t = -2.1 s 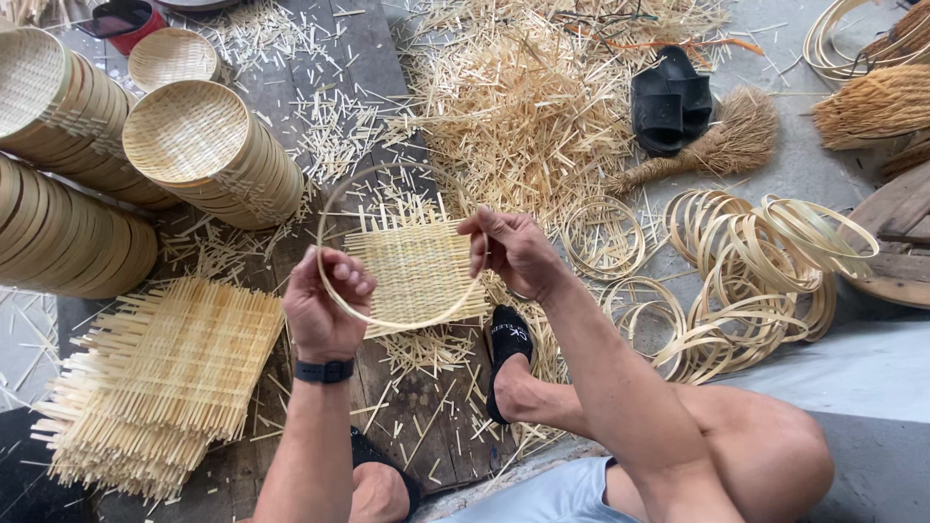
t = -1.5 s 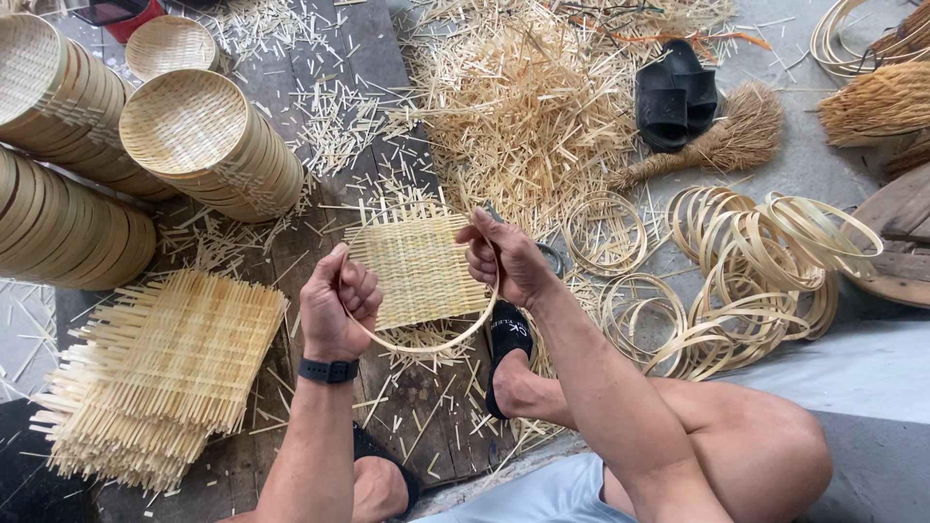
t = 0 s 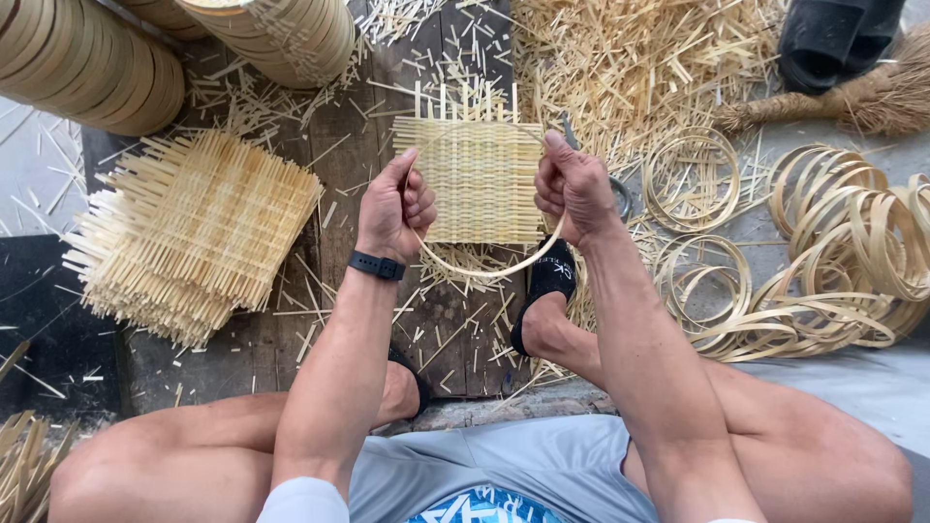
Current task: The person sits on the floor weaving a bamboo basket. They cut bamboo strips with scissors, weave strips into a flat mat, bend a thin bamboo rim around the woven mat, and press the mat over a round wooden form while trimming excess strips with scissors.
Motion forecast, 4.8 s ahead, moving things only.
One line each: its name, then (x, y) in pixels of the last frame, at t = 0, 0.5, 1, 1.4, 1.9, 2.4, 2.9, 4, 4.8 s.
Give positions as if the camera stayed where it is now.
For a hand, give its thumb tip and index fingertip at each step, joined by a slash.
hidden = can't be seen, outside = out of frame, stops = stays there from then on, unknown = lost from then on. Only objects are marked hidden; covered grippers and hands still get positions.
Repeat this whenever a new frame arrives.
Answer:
thin bamboo rim hoop: (481, 208) (472, 166) (472, 159) (473, 167) (466, 170) (466, 161) (476, 142) (473, 140) (491, 170)
woven bamboo mat: (472, 180) (472, 180) (472, 180) (472, 180) (472, 180) (462, 166) (476, 150) (468, 166) (477, 168)
left hand: (405, 149)/(405, 181) (419, 163)/(413, 148) (424, 155)/(419, 140) (424, 161)/(418, 149) (417, 165)/(410, 157) (425, 142)/(417, 130) (466, 83)/(467, 80) (470, 79)/(468, 82) (500, 201)/(505, 174)
right hand: (553, 134)/(554, 176) (519, 158)/(521, 145) (520, 150)/(525, 143) (523, 154)/(527, 149) (512, 156)/(520, 155) (483, 163)/(493, 122) (436, 199)/(439, 148) (485, 79)/(488, 109) (655, 190)/(663, 196)

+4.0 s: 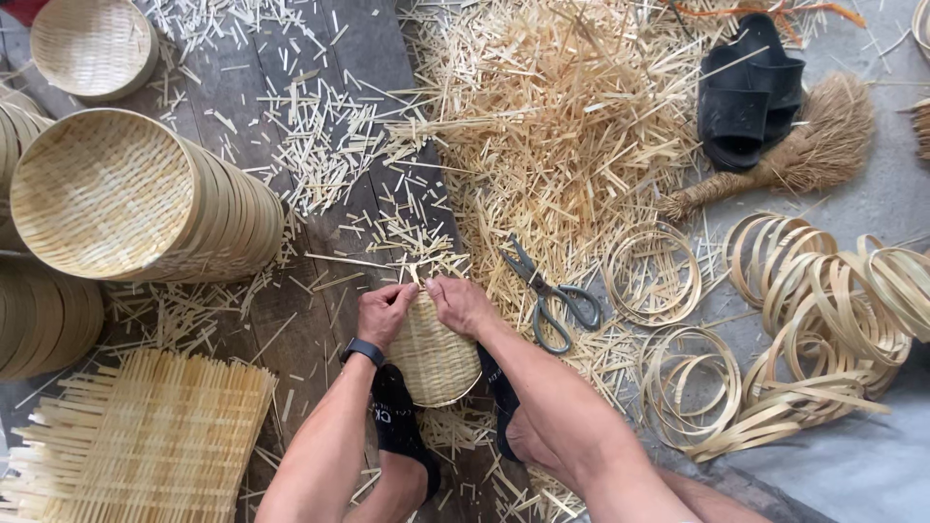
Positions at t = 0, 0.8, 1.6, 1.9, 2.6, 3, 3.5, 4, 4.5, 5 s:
thin bamboo rim hoop: (433, 346) (461, 417) (461, 371) (459, 369) (453, 362) (453, 360) (458, 354) (466, 348) (468, 348) (469, 358)
woven bamboo mat: (433, 349) (443, 377) (448, 365) (448, 361) (443, 355) (443, 353) hidden hidden hidden hidden
round wooden form: hidden hidden (462, 371) (460, 369) (455, 362) (456, 360) (461, 355) (469, 345) (471, 345) (472, 358)
grey-handled scissors: (546, 295) (565, 319) (546, 314) (544, 346) (540, 353) (536, 356) (533, 364) (526, 332) (528, 315) (508, 312)
left hand: (416, 285)/(414, 283) (478, 441)/(478, 421) (490, 389)/(468, 334) (491, 382)/(464, 328) (485, 378)/(462, 323) (484, 377)/(458, 318) (491, 385)/(463, 316) (489, 374)/(454, 307) (496, 364)/(468, 308) (487, 387)/(487, 321)
right hand: (432, 280)/(442, 303) (646, 411)/(654, 406) (567, 361)/(576, 344) (551, 374)/(571, 373) (549, 383)/(571, 384) (545, 387)/(565, 390) (546, 393)/(565, 391) (563, 364)/(575, 347) (571, 334)/(574, 323) (550, 334)/(558, 317)

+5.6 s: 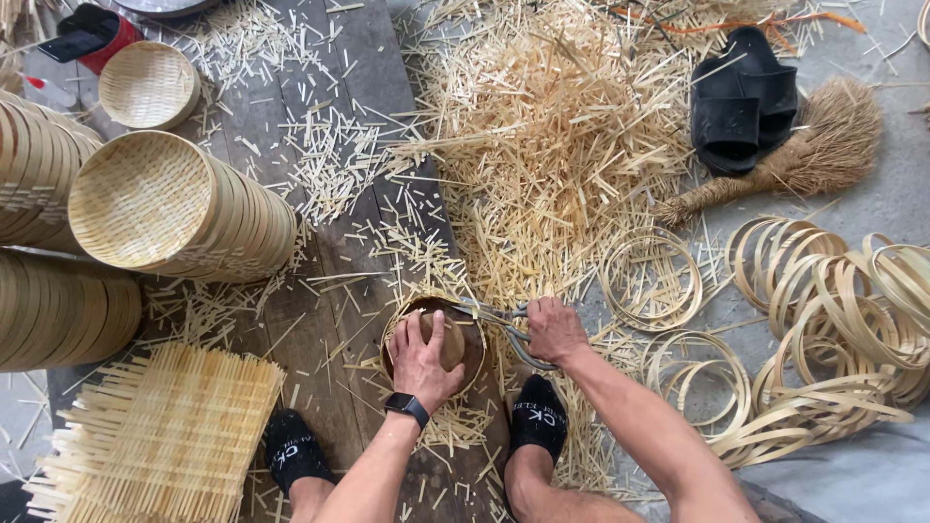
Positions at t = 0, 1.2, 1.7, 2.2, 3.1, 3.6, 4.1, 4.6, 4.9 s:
left hand: (461, 368)/(439, 312) (457, 369)/(409, 319) (457, 388)/(424, 321) (454, 367)/(421, 317) (461, 384)/(440, 325) (449, 396)/(449, 331) (453, 386)/(436, 324) (460, 385)/(446, 327) (465, 377)/(432, 325)
right hand: (539, 329)/(539, 316) (523, 340)/(532, 311) (529, 317)/(538, 316) (516, 346)/(531, 323) (530, 321)/(536, 314) (516, 323)/(532, 313) (525, 326)/(538, 314) (521, 337)/(538, 319) (524, 324)/(538, 313)

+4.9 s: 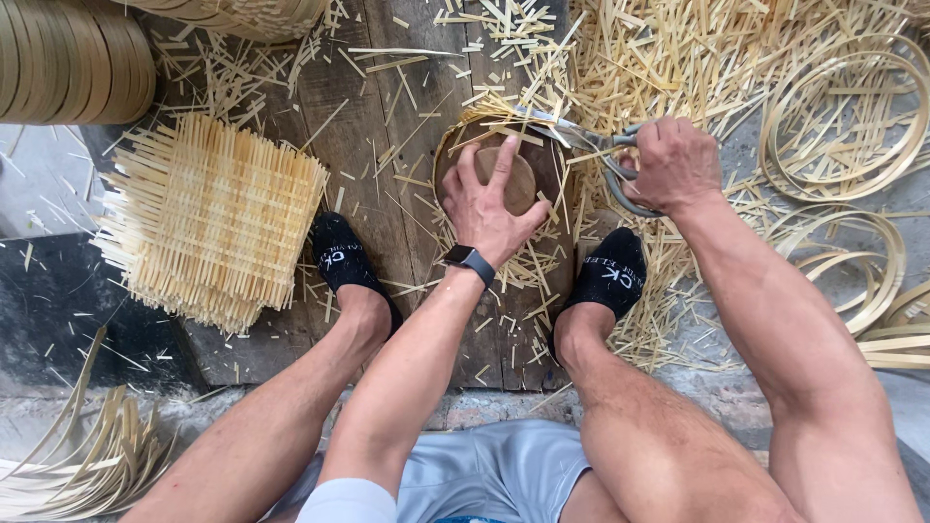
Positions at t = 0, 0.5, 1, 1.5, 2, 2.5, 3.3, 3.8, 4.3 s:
thin bamboo rim hoop: (500, 177) (508, 180) (507, 178) (509, 177) (503, 168) (502, 168) (526, 181) (533, 185) (536, 170)
round wooden form: (500, 179) (508, 183) (507, 180) (509, 182) (502, 175) (502, 174) (524, 185) (530, 188) (533, 172)
grey-handled scissors: (593, 141) (585, 139) (591, 140) (612, 129) (689, 176) (712, 26) (686, 79) stops
left hand: (539, 210)/(511, 138) (517, 238)/(551, 173) (519, 231)/(538, 157) (504, 239)/(544, 176) (527, 194)/(491, 134) (496, 101)/(484, 94) (539, 87)/(528, 80) (489, 158)/(475, 152) (502, 202)/(504, 210)
right hand: (630, 155)/(654, 144) (618, 159)/(650, 141) (634, 156)/(652, 148) (634, 155)/(666, 163) (688, 205)/(699, 189) (677, 74)/(722, 78) (605, 158)/(606, 164) (588, 189)/(594, 195) (582, 201)/(584, 216)

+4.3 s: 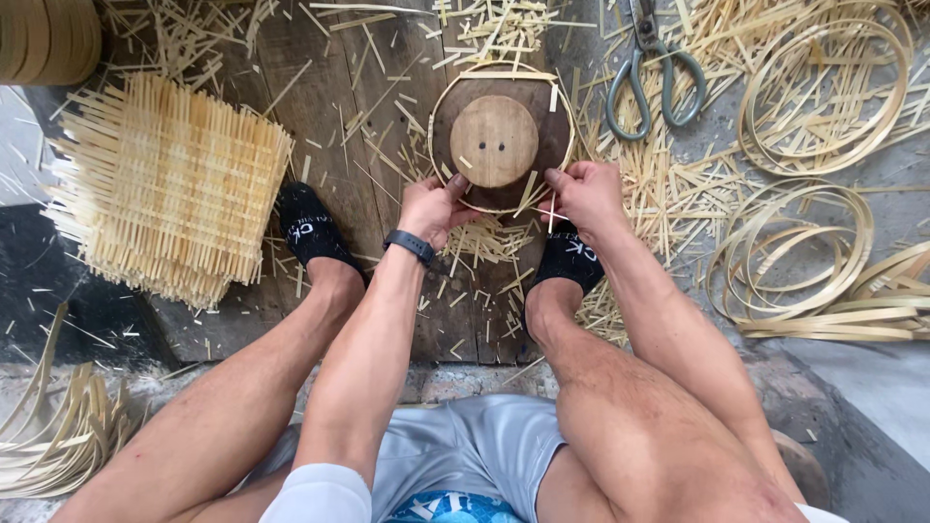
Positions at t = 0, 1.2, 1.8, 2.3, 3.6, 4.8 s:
thin bamboo rim hoop: (501, 138) (455, 119) (478, 164) (424, 112) hidden hidden
woven bamboo mat: hidden hidden (478, 164) (424, 112) hidden hidden
round wooden form: (498, 139) (463, 116) (490, 194) (618, 158) (550, 175) (480, 163)
left hand: (467, 171)/(471, 179) (425, 143)/(419, 118) (473, 158)/(469, 132) (346, 133)/(364, 121) outside outside
right hand: (546, 170)/(549, 185) (587, 128)/(568, 115) (467, 192)/(484, 167) (664, 171)/(629, 131) (609, 183)/(596, 153) (564, 146)/(533, 138)

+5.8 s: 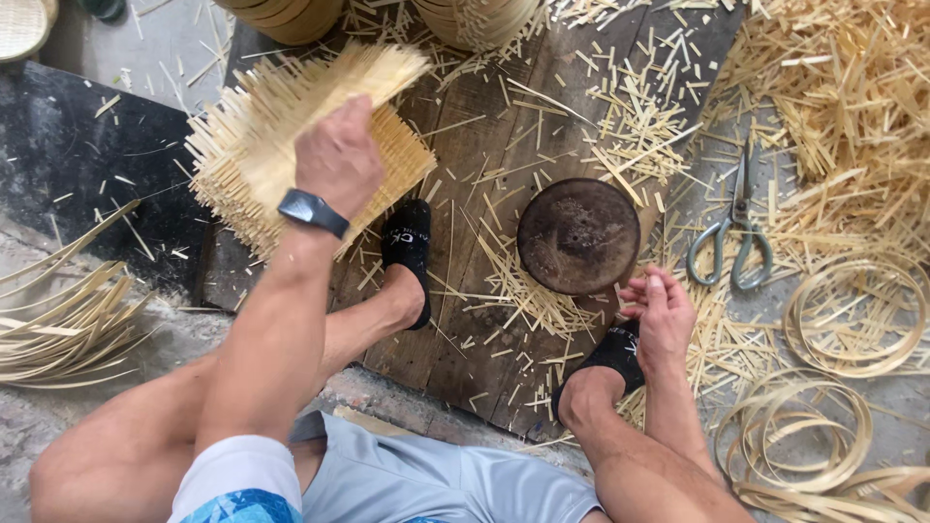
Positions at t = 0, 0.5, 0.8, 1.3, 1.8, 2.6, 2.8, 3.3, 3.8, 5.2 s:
woven bamboo mat: (323, 123) (583, 248) (571, 247) (333, 191) (330, 198) stops
woven bamboo mat: hidden hidden hidden (583, 246) (570, 247) (558, 252) (561, 253) (559, 268) stops
thin bamboo rim hoop: hidden hidden hidden hidden hidden (866, 343) (860, 339) (827, 433) outside (557, 312)
left hand: (362, 125)/(369, 109) (542, 310)/(559, 285) (494, 226)/(493, 220) (281, 188)/(234, 169) (515, 238)/(510, 224) (532, 317)/(574, 276) (533, 319)/(578, 277) (722, 284)/(721, 259) (568, 308)/(573, 380) (472, 176)/(467, 222)
right hand: (655, 276)/(647, 267) (626, 279)/(632, 266) (632, 279)/(635, 272) (635, 280)/(642, 270) (622, 275)/(628, 271) (724, 299)/(733, 302) (778, 354)/(781, 356) (896, 475)/(865, 451) (575, 404)/(598, 408) (714, 282)/(663, 320)

